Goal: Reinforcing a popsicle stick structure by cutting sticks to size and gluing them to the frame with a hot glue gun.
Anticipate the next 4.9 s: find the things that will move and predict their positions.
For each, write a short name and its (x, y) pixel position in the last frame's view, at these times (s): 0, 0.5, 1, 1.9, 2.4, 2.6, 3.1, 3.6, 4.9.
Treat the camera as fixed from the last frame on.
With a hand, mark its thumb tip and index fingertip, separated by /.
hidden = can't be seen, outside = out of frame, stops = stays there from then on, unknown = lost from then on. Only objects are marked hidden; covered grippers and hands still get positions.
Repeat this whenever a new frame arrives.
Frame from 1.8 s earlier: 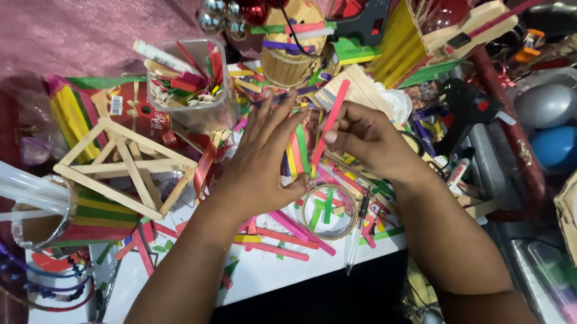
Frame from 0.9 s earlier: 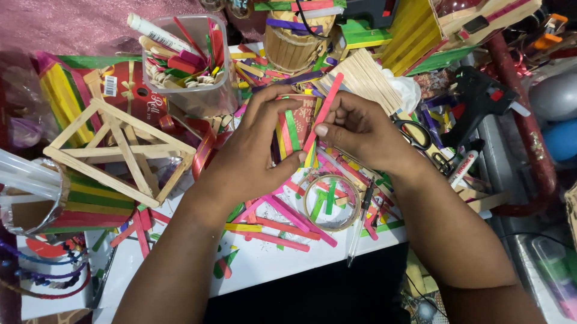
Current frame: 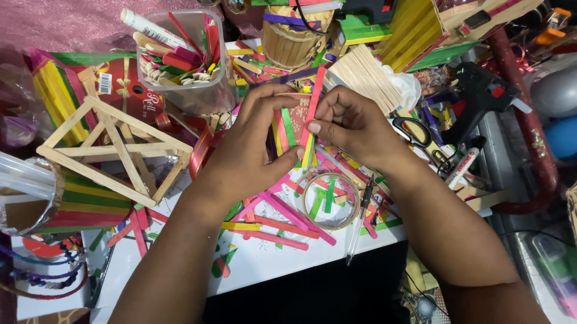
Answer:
pinkish-red popsicle stick: (313, 106) (315, 113) (315, 115) (321, 127) (295, 130) (265, 104) (259, 101) (263, 100) (271, 113)
small cardboard structure covered in colored sticks: (294, 130) (295, 134) (295, 134) (300, 143) (286, 150) (282, 122) (284, 109) (283, 112) (276, 113)
black-handled scissors: (410, 141) (410, 141) (410, 141) (410, 141) (410, 141) (410, 141) (410, 141) (410, 141) (386, 137)
left hand: (298, 149)/(302, 103) (295, 156)/(303, 107) (298, 154)/(297, 93) (309, 147)/(304, 111) (294, 147)/(291, 140) (273, 111)/(262, 123) (271, 107)/(265, 107) (272, 105)/(257, 76) (278, 109)/(276, 108)
right hand: (309, 125)/(319, 121) (314, 122)/(316, 113) (315, 122)/(321, 116) (317, 135)/(317, 133) (318, 137)/(304, 114) (328, 136)/(321, 91) (318, 151)/(316, 97) (330, 138)/(328, 113) (403, 172)/(391, 127)

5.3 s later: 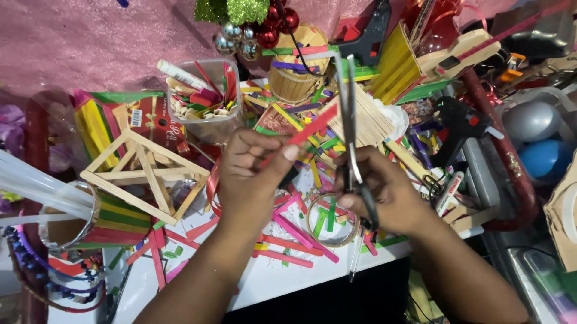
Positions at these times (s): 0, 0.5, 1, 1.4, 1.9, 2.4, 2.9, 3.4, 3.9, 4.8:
pinkish-red popsicle stick: (300, 138) (323, 165) (312, 158) (316, 158) (318, 158) (318, 158) (311, 154) (324, 166) (327, 166) (319, 159)
black-handled scissors: (352, 157) (342, 169) (334, 163) (331, 163) (333, 162) (335, 161) (368, 160) (348, 166) (351, 167) (363, 154)
left hand: (293, 150)/(274, 147) (323, 173)/(325, 164) (311, 163)/(296, 122) (317, 165)/(294, 121) (321, 165)/(303, 131) (320, 165)/(303, 130) (313, 163)/(300, 120) (326, 171)/(315, 131) (328, 172)/(319, 135) (320, 167)/(311, 126)
right hand: (338, 204)/(338, 162) (328, 187)/(330, 157) (328, 200)/(332, 164) (324, 199)/(329, 166) (327, 196)/(332, 166) (325, 192)/(333, 164) (358, 196)/(366, 148) (338, 203)/(348, 162) (334, 198)/(347, 164) (364, 188)/(377, 157)

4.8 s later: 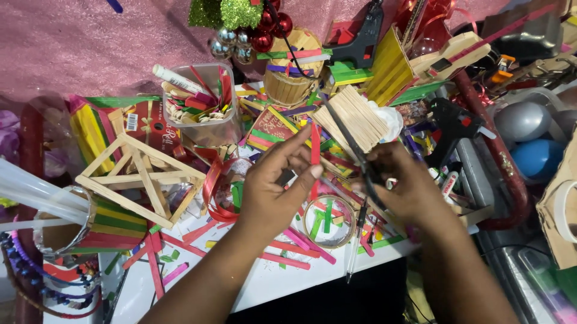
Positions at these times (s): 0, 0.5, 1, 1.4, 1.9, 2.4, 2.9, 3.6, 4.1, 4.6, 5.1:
pinkish-red popsicle stick: (315, 160) (295, 148) (297, 167) (339, 109) (324, 122) (318, 123) (310, 135) (309, 139) (307, 146) (305, 151) (306, 157)
small cardboard structure covered in colored sticks: (272, 130) (272, 130) (272, 130) (288, 141) (298, 152) (302, 151) (301, 153) (300, 157) (299, 158) (297, 165) (298, 171)
left hand: (315, 169)/(306, 128) (276, 153)/(293, 140) (291, 171)/(303, 152) (314, 164)/(275, 108) (316, 183)/(301, 118) (320, 183)/(297, 114) (317, 185)/(297, 116) (306, 167)/(299, 119) (304, 173)/(302, 121) (301, 161)/(300, 135) (305, 165)/(301, 158)
right hand: (360, 189)/(372, 158) (378, 178)/(374, 155) (315, 169)/(306, 167) (337, 134)/(347, 132) (321, 131)/(323, 137) (317, 132)/(320, 130) (310, 144)/(311, 143) (308, 150)/(316, 136) (312, 137)/(314, 135) (309, 146)/(308, 140) (308, 155)/(308, 154)

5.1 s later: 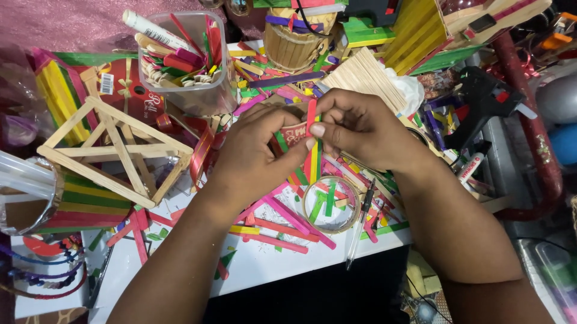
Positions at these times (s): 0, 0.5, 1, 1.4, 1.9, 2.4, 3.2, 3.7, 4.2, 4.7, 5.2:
pinkish-red popsicle stick: (310, 131) (304, 134) (295, 139) (295, 136) (294, 137) (278, 131) (297, 136) (309, 157) (314, 159) (303, 145) (309, 159)
small cardboard structure covered in colored sticks: (300, 148) (296, 152) (291, 145) (292, 142) (287, 146) (276, 163) (267, 148) stops
black-handled scissors: hidden hidden (368, 125) (376, 121) (379, 125) (377, 145) (361, 169) (358, 179) (358, 175) (388, 136) (380, 129)
left hand: (309, 141)/(305, 133) (301, 145)/(293, 142) (294, 141)/(295, 120) (294, 137)/(297, 110) (294, 133)/(292, 119) (279, 118)/(281, 120) (299, 141)/(309, 149) (315, 153)/(309, 170) (324, 157)/(329, 169) (310, 141)/(319, 137) (320, 142)/(306, 126)
right hand: (313, 130)/(313, 128) (313, 130)/(304, 116) (380, 156)/(382, 133) (393, 151)/(388, 124) (396, 148)/(388, 119) (400, 174)/(392, 141) (357, 225)/(363, 161) (351, 224)/(356, 168) (353, 219)/(358, 169) (397, 171)/(404, 132) (376, 146)/(374, 120)

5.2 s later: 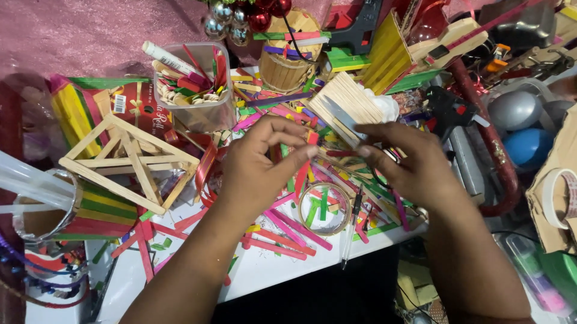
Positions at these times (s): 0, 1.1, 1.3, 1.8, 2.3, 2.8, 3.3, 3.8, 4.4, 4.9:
pinkish-red popsicle stick: (305, 164) (307, 153) (307, 154) (304, 153) (299, 160) (288, 164) (294, 160) (304, 162) stops
small cardboard structure covered in colored sticks: (287, 153) (289, 157) (290, 157) (289, 155) (290, 160) (287, 166) (297, 173) (309, 170) stops
black-handled scissors: (362, 137) hidden hidden hidden (355, 127) (355, 127) (355, 127) (370, 140) (372, 149) (367, 188)
left hand: (313, 149)/(301, 135) (290, 195)/(288, 170) (291, 198)/(288, 173) (290, 185)/(289, 172) (291, 189)/(290, 157) (288, 168)/(292, 141) (298, 159)/(295, 153) (306, 164)/(302, 159) stops
right hand: (361, 152)/(357, 130) (319, 124)/(316, 123) (320, 123)/(316, 122) (314, 129)/(312, 129) (308, 138)/(303, 142) (308, 147)/(298, 144) (320, 158)/(310, 154) (383, 174)/(388, 150) (384, 177)/(381, 144) (366, 226)/(362, 184)

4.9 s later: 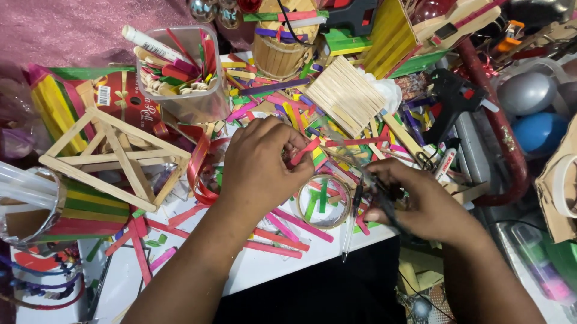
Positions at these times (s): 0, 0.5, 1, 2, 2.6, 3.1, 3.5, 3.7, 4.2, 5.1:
pinkish-red popsicle stick: (301, 155) (296, 159) (301, 160) (316, 161) (301, 160) (320, 145) (328, 143) (329, 140) (331, 112) (319, 103)
small cardboard structure covered in colored sticks: (308, 163) (302, 171) stops
black-handled scissors: (368, 180) (349, 173) (353, 181) (355, 175) (376, 150) (377, 159) stops
black hot glue gun with red trigger: (455, 96) (455, 96) (455, 96) (455, 96) (455, 96) (455, 96) (462, 102) (479, 101) (460, 119) (403, 90)
left hand: (304, 157)/(298, 152) (306, 156)/(295, 150) (314, 154)/(308, 150) (326, 162)/(327, 159) (302, 142)/(304, 124) (307, 144)/(297, 127) (314, 147)/(307, 138) (311, 144)/(304, 133) (311, 144)/(307, 125) (300, 141)/(297, 126)
right hand: (367, 219)/(364, 175) (353, 216)/(353, 172) (359, 219)/(353, 179) (364, 219)/(356, 184) (382, 183)/(386, 151) (428, 136)/(460, 121) (442, 120)/(460, 121) (456, 125)/(454, 117) (435, 139)/(428, 125) (391, 113)/(391, 114)

